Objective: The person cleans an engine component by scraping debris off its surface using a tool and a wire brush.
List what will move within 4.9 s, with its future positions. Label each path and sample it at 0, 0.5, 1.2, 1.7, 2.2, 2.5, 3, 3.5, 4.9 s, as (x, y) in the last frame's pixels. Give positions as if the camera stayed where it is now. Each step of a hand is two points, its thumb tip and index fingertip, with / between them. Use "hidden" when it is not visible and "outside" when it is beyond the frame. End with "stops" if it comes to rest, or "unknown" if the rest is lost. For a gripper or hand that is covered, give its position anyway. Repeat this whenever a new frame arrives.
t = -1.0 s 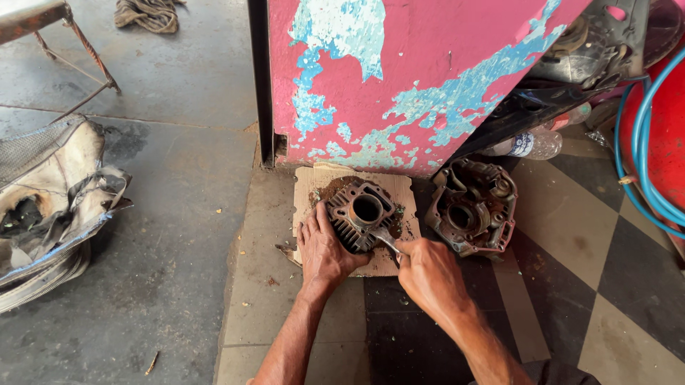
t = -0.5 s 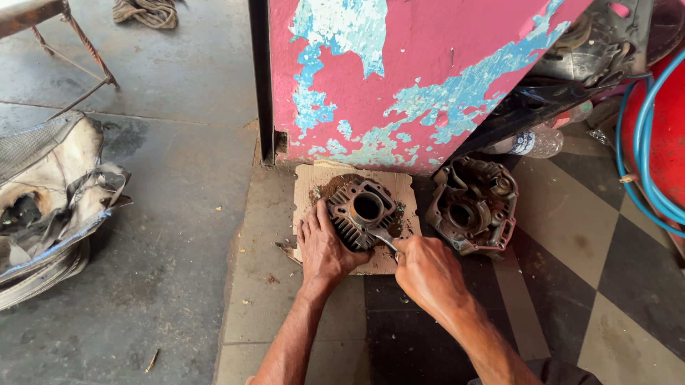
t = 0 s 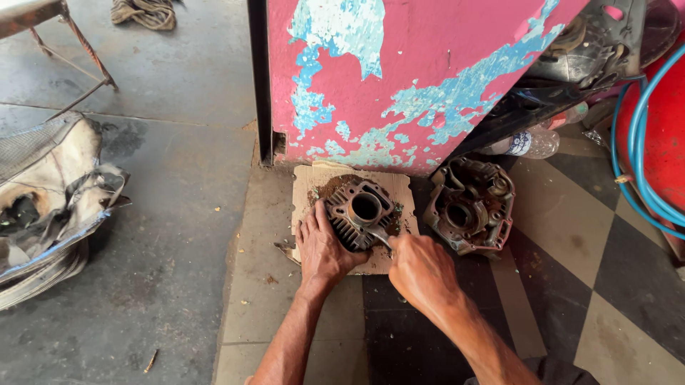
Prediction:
flat metal scraper: (386, 238) (391, 239) (395, 236) (390, 242) (386, 243) (387, 246) (373, 249) (372, 248) (435, 252)
right hand: (411, 261)/(400, 247) (409, 259)/(402, 247) (417, 255)/(411, 251) (413, 255)/(406, 250) (407, 260)/(401, 252) (402, 263)/(398, 250) (386, 266)/(382, 251) (387, 260)/(381, 244) (408, 259)/(415, 243)

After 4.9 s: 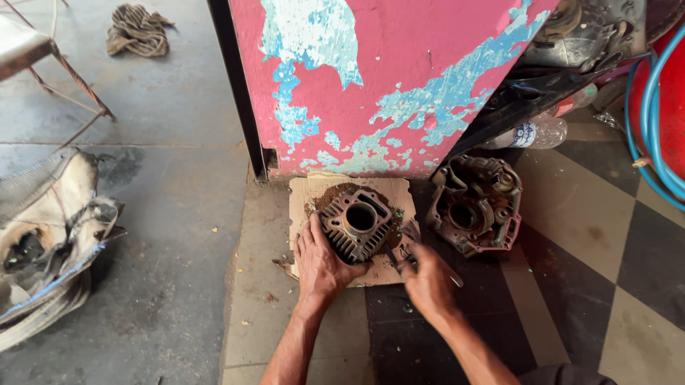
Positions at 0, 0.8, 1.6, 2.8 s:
small dark wire brush: (409, 259) (383, 253) (372, 248) hidden
right hand: (409, 264)/(415, 247) (394, 260)/(382, 248) (384, 255)/(376, 239) (374, 254)/(363, 237)

